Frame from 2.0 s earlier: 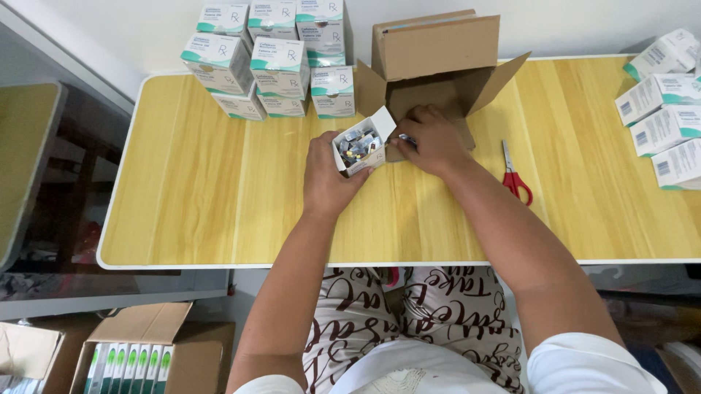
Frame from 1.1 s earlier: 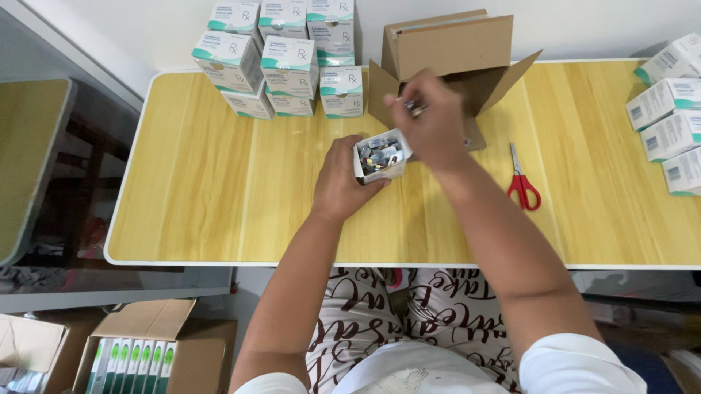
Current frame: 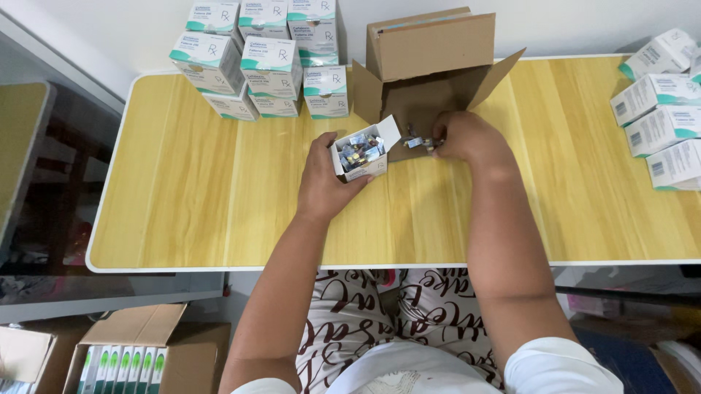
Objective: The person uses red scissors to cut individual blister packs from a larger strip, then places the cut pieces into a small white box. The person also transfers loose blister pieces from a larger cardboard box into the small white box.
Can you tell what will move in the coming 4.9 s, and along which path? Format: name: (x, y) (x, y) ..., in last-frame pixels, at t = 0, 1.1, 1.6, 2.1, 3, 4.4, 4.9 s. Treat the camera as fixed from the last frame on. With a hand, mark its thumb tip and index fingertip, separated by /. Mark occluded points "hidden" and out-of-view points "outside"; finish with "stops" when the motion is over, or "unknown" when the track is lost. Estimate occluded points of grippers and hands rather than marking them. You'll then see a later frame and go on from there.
small white medicine box: (361, 153) (362, 153) (366, 159) (362, 166) (348, 145) stops
single cut blister piece: hidden hidden hidden hidden (380, 141) (387, 109) hidden
left hand: (371, 178)/(333, 133) (371, 178)/(336, 136) (372, 183)/(340, 137) (378, 183)/(346, 136) (356, 169)/(312, 134) (357, 167)/(301, 129) (354, 166)/(302, 129)
right hand: (437, 158)/(438, 137) (398, 130)/(406, 122) (420, 104)/(427, 111) (354, 129)/(370, 134) (417, 136)/(421, 130) (385, 117)/(386, 101) (380, 123)/(385, 106)

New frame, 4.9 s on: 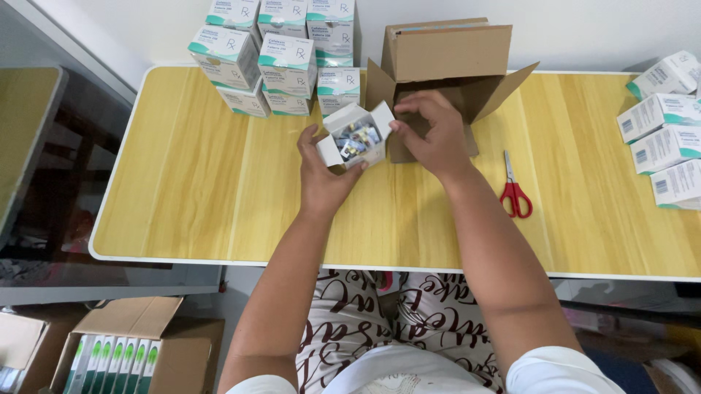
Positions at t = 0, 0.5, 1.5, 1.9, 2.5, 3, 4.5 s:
left hand: (364, 166)/(314, 125) (365, 166)/(314, 124) (361, 166)/(330, 134) (322, 156)/(294, 127) (306, 150)/(297, 131) (334, 153)/(326, 130) (352, 155)/(349, 131)
right hand: (394, 124)/(400, 108) (384, 134)/(391, 120) (367, 166)/(372, 118) (366, 166)/(371, 103) (362, 171)/(370, 102) (365, 166)/(376, 101) (373, 154)/(362, 141)

